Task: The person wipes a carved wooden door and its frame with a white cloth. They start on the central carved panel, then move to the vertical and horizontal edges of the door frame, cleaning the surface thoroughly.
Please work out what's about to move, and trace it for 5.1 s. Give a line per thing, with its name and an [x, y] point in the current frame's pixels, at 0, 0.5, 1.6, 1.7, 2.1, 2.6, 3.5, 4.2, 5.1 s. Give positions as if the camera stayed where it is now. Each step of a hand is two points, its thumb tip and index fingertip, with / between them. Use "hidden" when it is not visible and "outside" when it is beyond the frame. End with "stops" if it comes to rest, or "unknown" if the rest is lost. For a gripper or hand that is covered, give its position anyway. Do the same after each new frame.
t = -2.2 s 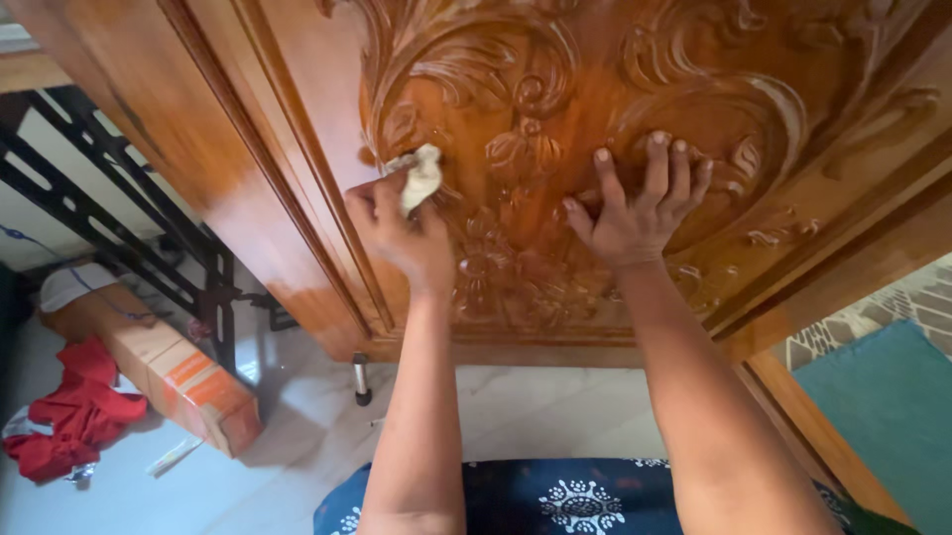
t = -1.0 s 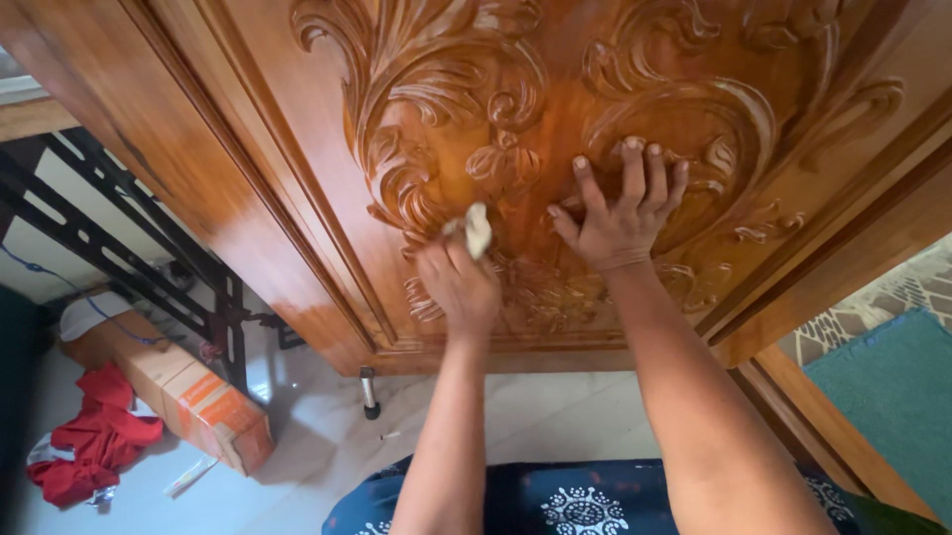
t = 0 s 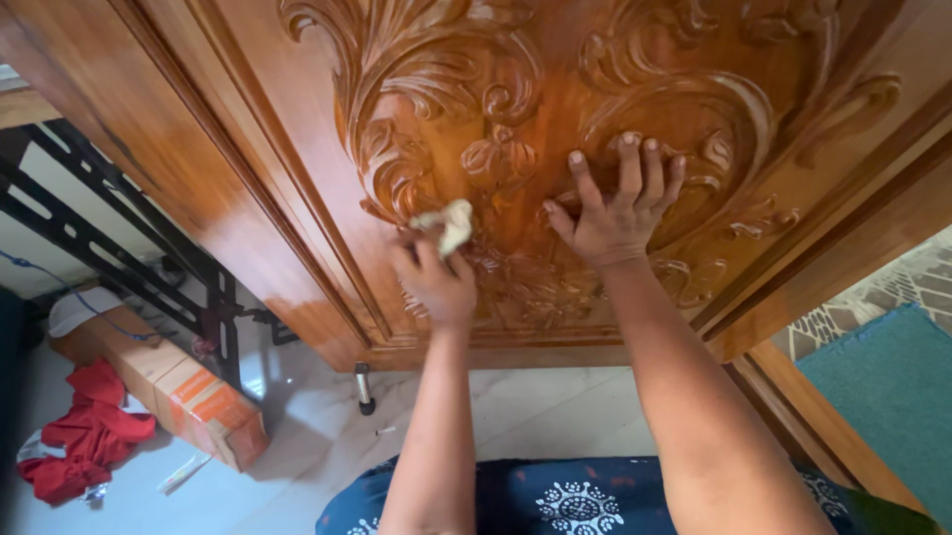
white cloth: [451, 226] [420, 216] [470, 235] [475, 250] [491, 249] [447, 241] [395, 265] [400, 239] [394, 280]
left hand: [447, 249]/[434, 223] [419, 244]/[404, 220] [457, 258]/[461, 229] [459, 266]/[468, 242] [480, 271]/[478, 254] [438, 267]/[439, 240] [409, 266]/[382, 267] [419, 242]/[395, 239] [407, 286]/[388, 290]

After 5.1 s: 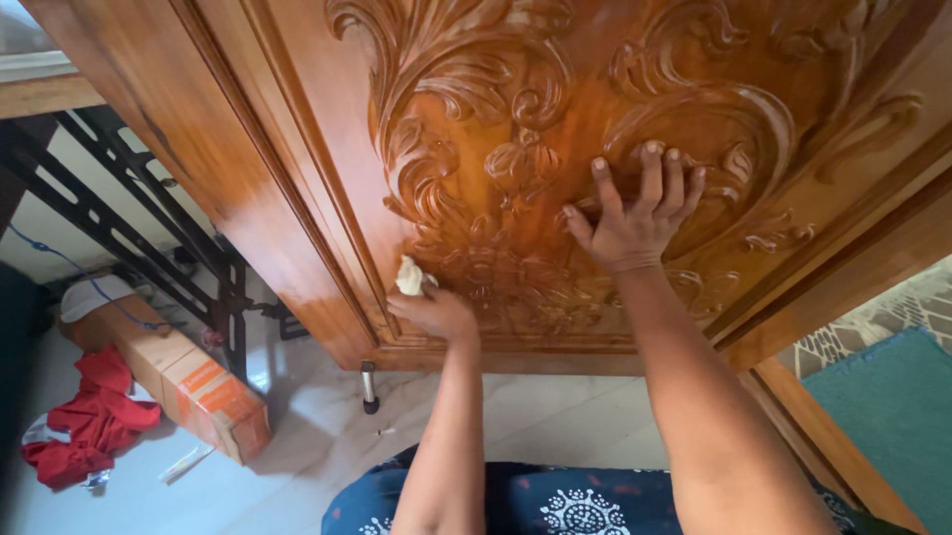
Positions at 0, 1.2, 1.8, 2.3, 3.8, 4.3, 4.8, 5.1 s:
white cloth: [411, 278] [527, 259] [529, 235] [541, 247] [185, 379] [470, 278] [677, 223] [546, 227]
left hand: [424, 284]/[405, 287] [509, 275]/[511, 262] [506, 250]/[513, 234] [521, 259]/[528, 244] [188, 407]/[126, 391] [445, 276]/[422, 265] [451, 278]/[442, 269] [427, 279]/[426, 274]
right hand: [569, 207]/[599, 154] [563, 207]/[594, 154] [564, 208]/[596, 156] [569, 212]/[600, 161] [242, 399]/[235, 380] [516, 248]/[461, 259] [666, 236]/[704, 226] [549, 256]/[564, 239]

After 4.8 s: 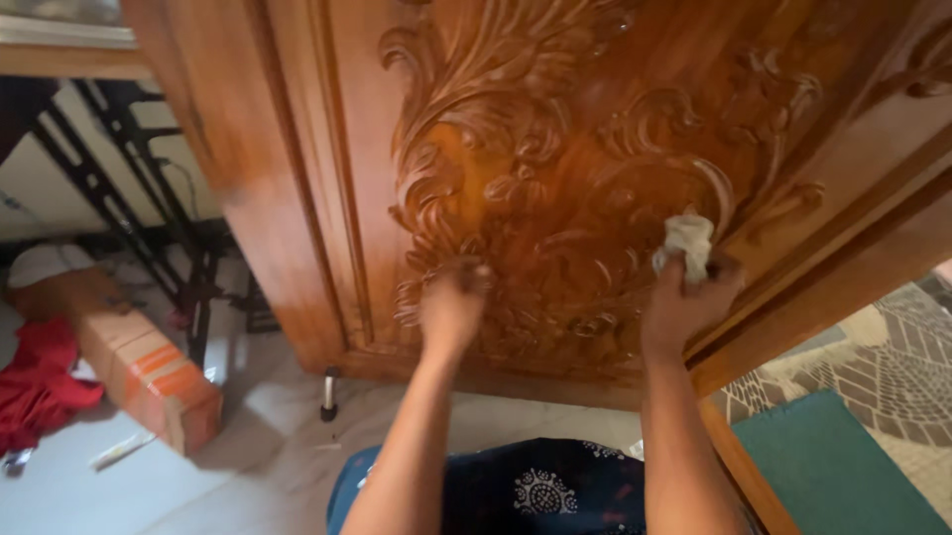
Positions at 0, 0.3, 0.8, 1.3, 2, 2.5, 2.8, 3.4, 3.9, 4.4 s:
white cloth: [686, 245] [568, 236] [583, 286] [628, 256] [662, 260] [692, 238] [623, 267] [576, 278] [635, 275] [670, 269]
left hand: [483, 269]/[472, 261] [461, 267]/[457, 263] [475, 271]/[470, 271] [505, 278]/[496, 273] [529, 264]/[531, 260] [531, 269]/[532, 257] stops
right hand: [677, 255]/[706, 251] [566, 262]/[583, 248] [594, 302]/[587, 284] [623, 280]/[636, 262] [657, 278]/[669, 263] [680, 263]/[696, 242] [619, 289]/[622, 272] [578, 308]/[566, 277] [649, 305]/[640, 269] [641, 299]/[675, 266]

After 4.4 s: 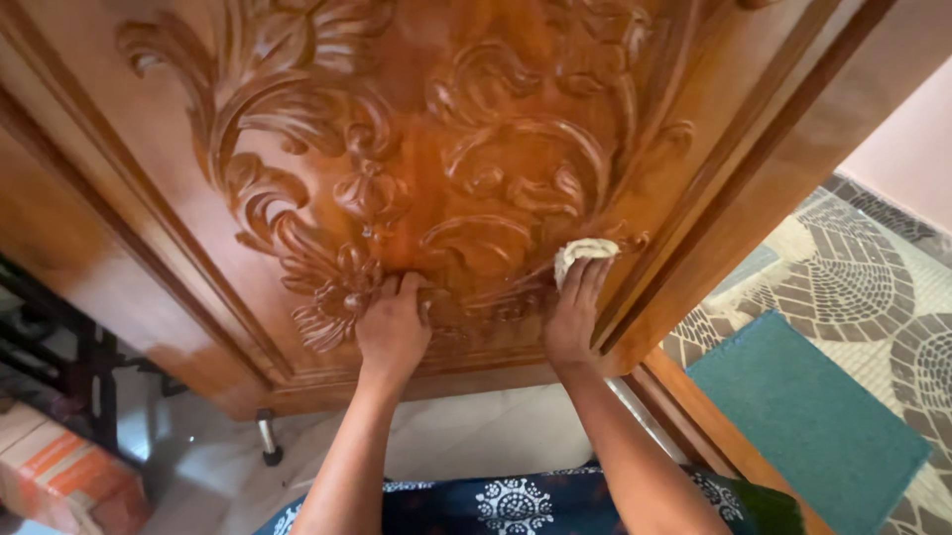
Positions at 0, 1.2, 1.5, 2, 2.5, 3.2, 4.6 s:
white cloth: [583, 257] [661, 178] [712, 45] [839, 10] [716, 274] [719, 207] [764, 236]
left hand: [425, 302]/[422, 283] [448, 308]/[449, 299] [486, 293]/[490, 278] [593, 257]/[592, 218] [606, 264]/[614, 211] [601, 281]/[613, 225] [652, 241]/[646, 199]
right hand: [561, 295]/[587, 253] [647, 221]/[668, 178] [712, 112]/[742, 30] [884, 78]/outside [698, 285]/[724, 276] [689, 252]/[725, 203] [715, 250]/[751, 236]

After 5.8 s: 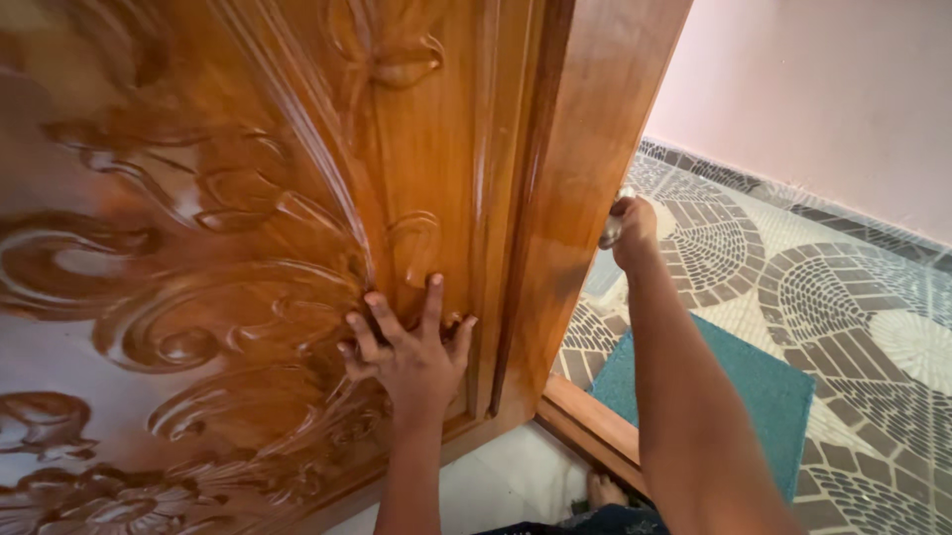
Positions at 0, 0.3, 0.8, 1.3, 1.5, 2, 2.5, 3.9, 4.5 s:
white cloth: [616, 218] [620, 231] [608, 233] [639, 242] [666, 227] outside [610, 241] [612, 197] [605, 234]
left hand: [470, 314]/[435, 277] [473, 322]/[428, 286] [464, 322]/[431, 286] [450, 331]/[424, 296] [447, 327]/[419, 296] [447, 326]/[416, 300] [451, 328]/[414, 296] [443, 329]/[401, 298] [441, 325]/[401, 296]
right hand: [622, 204]/[613, 211] [624, 217]/[612, 209] [608, 227]/[600, 200] [643, 226]/[636, 207] [678, 205]/[695, 197] [675, 8]/outside [597, 251]/[609, 238] [594, 231]/[610, 203] [594, 261]/[604, 231]

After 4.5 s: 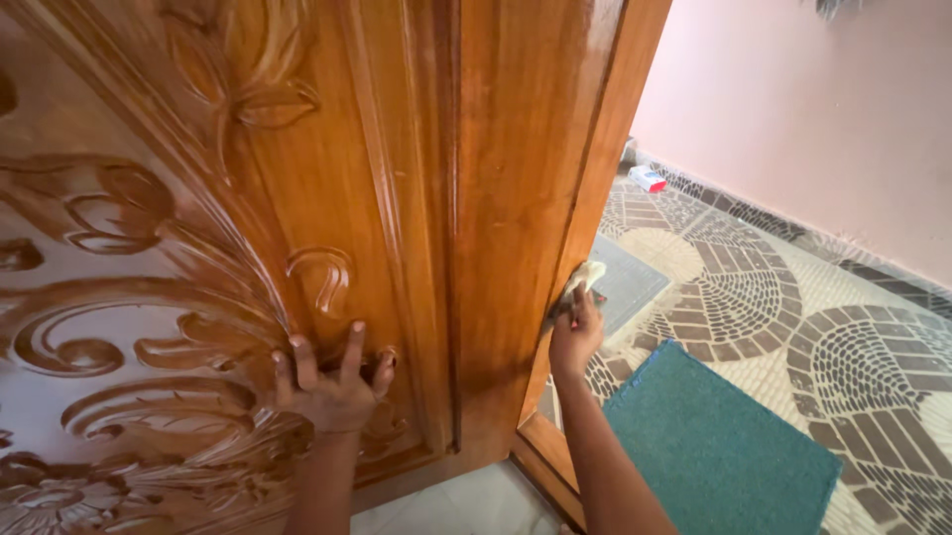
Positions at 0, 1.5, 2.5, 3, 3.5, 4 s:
white cloth: [582, 282] [562, 302] [562, 327] [557, 372] [540, 391] [558, 331]
right hand: [569, 308]/[581, 279] [560, 316]/[559, 304] [549, 339]/[567, 330] [554, 375]/[563, 368] [539, 399]/[545, 389] [542, 347]/[555, 336]

